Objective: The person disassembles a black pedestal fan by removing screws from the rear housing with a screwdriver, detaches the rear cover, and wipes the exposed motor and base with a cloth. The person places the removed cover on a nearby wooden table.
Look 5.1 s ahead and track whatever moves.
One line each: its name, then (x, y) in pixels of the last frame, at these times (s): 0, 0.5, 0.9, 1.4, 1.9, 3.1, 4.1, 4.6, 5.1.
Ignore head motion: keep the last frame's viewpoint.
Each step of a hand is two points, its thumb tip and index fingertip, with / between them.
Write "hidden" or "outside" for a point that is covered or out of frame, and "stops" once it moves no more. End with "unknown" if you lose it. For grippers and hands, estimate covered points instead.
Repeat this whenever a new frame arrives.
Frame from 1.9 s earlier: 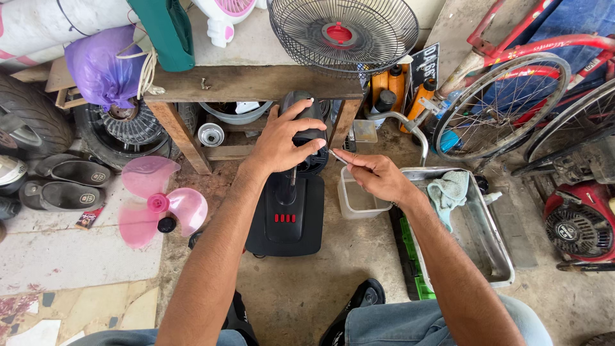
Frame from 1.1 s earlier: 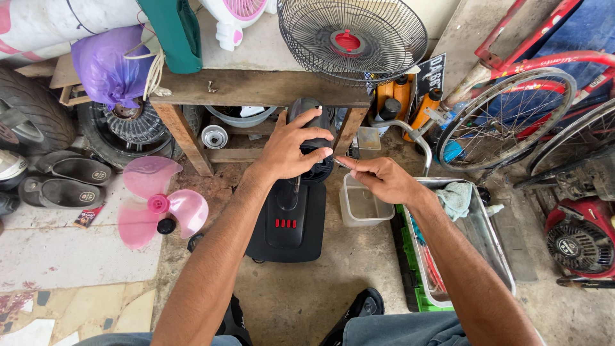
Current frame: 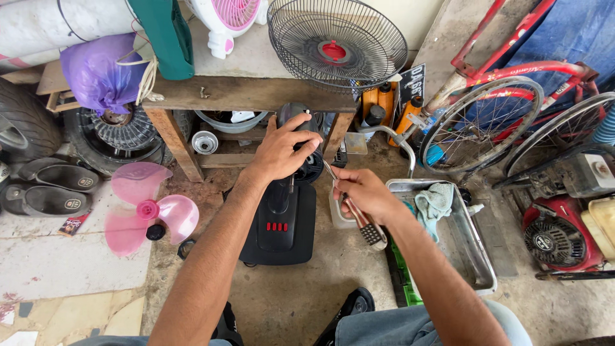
screwdriver with dotted grip: (356, 208) (331, 218) (307, 219) (299, 211) (320, 215) (359, 199) (350, 196) (354, 201) (351, 209)
left hand: (316, 143)/(318, 141) (315, 147)/(317, 144) (316, 148)/(318, 144) (317, 148)/(317, 143) (318, 149)/(318, 144) (317, 150)/(319, 146) (314, 171)/(312, 143) stops
right hand: (335, 184)/(324, 169) (324, 183)/(324, 180) (313, 183)/(314, 183) (310, 181)/(310, 182) (327, 190)/(324, 186) (343, 175)/(329, 168) (338, 186)/(327, 167) (336, 186)/(325, 165) (332, 189)/(325, 171)

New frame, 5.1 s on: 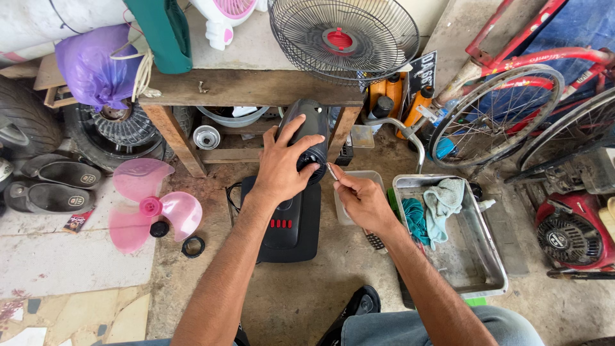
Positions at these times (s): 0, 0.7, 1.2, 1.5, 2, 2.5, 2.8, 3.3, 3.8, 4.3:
black pedestal fan body: (290, 181) (289, 183) (287, 186) (288, 184) (285, 186) (286, 186) (287, 188) (290, 193) (290, 191) (295, 193)
screwdriver with dotted grip: (357, 208) (360, 210) (358, 213) (335, 217) (301, 219) (297, 205) (294, 211) (352, 184) (351, 178) (360, 178)
left hand: (316, 171)/(321, 141) (321, 169)/(321, 142) (312, 169)/(323, 149) (310, 168)/(324, 152) (312, 169)/(323, 153) (308, 168)/(325, 155) (309, 168)/(326, 155) (305, 179)/(270, 142) (315, 195)/(276, 158) (329, 197)/(286, 168)
right hand: (337, 186)/(330, 168) (341, 180)/(331, 187) (339, 179)/(324, 178) (328, 179)/(319, 178) (314, 178)/(304, 174) (313, 177)/(305, 179) (312, 188)/(306, 191) (329, 170)/(341, 154) (333, 158)/(338, 153) (341, 156)/(346, 149)

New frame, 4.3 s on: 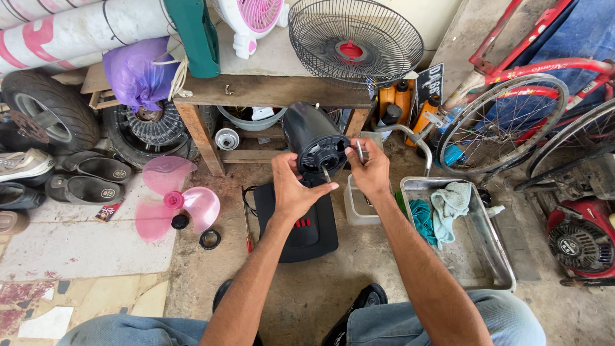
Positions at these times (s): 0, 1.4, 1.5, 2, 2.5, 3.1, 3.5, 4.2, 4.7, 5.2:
black pedestal fan body: (305, 181) (298, 177) (297, 178) (302, 179) (304, 178) (305, 191) (297, 189) stops
screwdriver with dotted grip: (364, 170) (316, 214) (314, 214) (350, 186) (334, 180) (343, 176) (346, 180) (355, 189) (324, 223) (318, 227)
left hand: (335, 185)/(297, 157) (291, 184)/(330, 120) (302, 183)/(333, 125) (311, 178)/(323, 123) (299, 110)/(291, 114) (277, 130)/(264, 137) (274, 139)/(256, 144) (293, 191)/(313, 123) (294, 200)/(323, 133) (301, 196)/(324, 131)
right hand: (348, 149)/(352, 143) (310, 193)/(304, 180) (307, 194)/(302, 179) (332, 181)/(337, 167) (316, 172)/(320, 168) (326, 172)/(324, 167) (330, 178)/(326, 172) (352, 173)/(345, 164) (320, 213)/(314, 195) (315, 218)/(316, 195)

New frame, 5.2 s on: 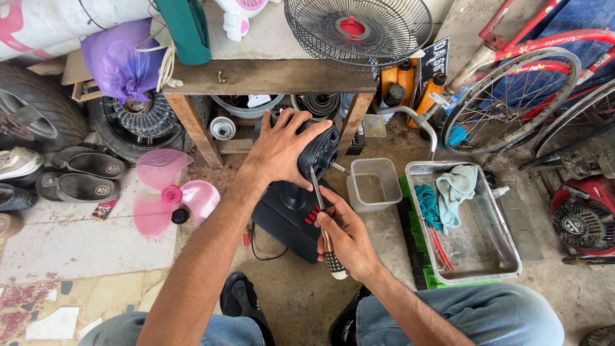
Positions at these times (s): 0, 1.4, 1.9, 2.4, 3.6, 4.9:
screwdriver with dotted grip: (326, 225) (347, 208) (315, 221) (346, 203) (325, 224) (345, 207)
right hand: (323, 216)/(321, 191) (339, 191)/(323, 179) (309, 196)/(310, 175) (340, 183)/(321, 172) (322, 207)/(319, 183) (333, 189)/(319, 172)

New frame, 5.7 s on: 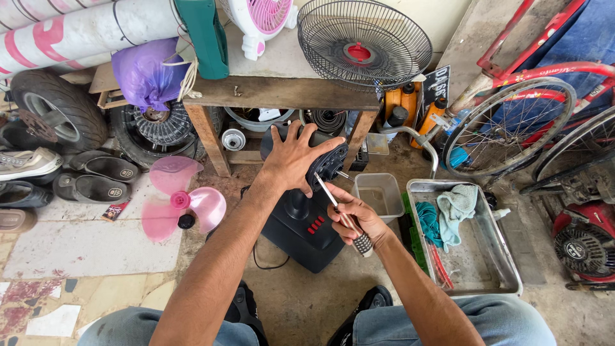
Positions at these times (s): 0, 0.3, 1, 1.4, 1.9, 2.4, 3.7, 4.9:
screwdriver with dotted grip: (343, 214) (340, 217) (345, 221) (350, 210) (342, 185) (341, 181) (355, 194) (325, 231)
left hand: (307, 197)/(341, 140) (312, 196)/(340, 138) (311, 201)/(338, 137) (311, 200)/(339, 138) (311, 201)/(335, 139) (313, 203)/(337, 140) (304, 196)/(316, 132) (304, 198)/(339, 135)
right hand: (340, 206)/(323, 184) (338, 212)/(324, 187) (340, 199)/(325, 188) (347, 188)/(331, 193) (322, 180)/(324, 175) (322, 180)/(323, 176) (358, 179)/(346, 176) (325, 213)/(316, 194)

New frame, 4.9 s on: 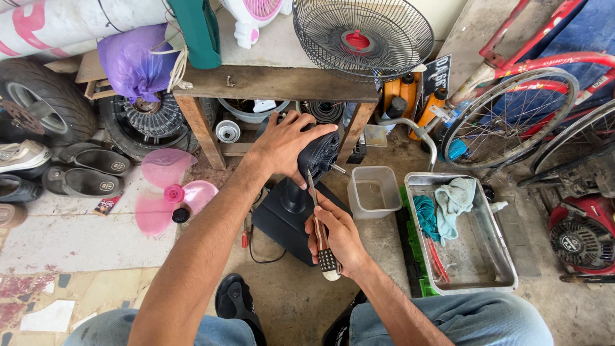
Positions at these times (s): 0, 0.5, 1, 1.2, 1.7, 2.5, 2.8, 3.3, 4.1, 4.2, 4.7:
screwdriver with dotted grip: (319, 227) (310, 225) (337, 223) (349, 216) (355, 211) (358, 193) (361, 200) (365, 197) (357, 192) (357, 192) (351, 196)
left hand: (298, 193)/(333, 127) (300, 188)/(329, 125) (300, 193)/(333, 130) (300, 194)/(333, 132) (302, 192)/(338, 131) (299, 190)/(339, 133) (300, 186)/(339, 129) (295, 184)/(323, 132) (312, 177)/(298, 171) (308, 174)/(296, 169) (300, 166)/(286, 156)
right hand: (319, 208)/(310, 189) (313, 206)/(317, 182) (328, 200)/(319, 179) (339, 196)/(322, 180) (338, 194)/(324, 176) (352, 190)/(328, 169) (351, 188)/(339, 168) (356, 180)/(352, 172) (341, 180)/(339, 183) (338, 179)/(336, 186) (332, 180)/(330, 184)

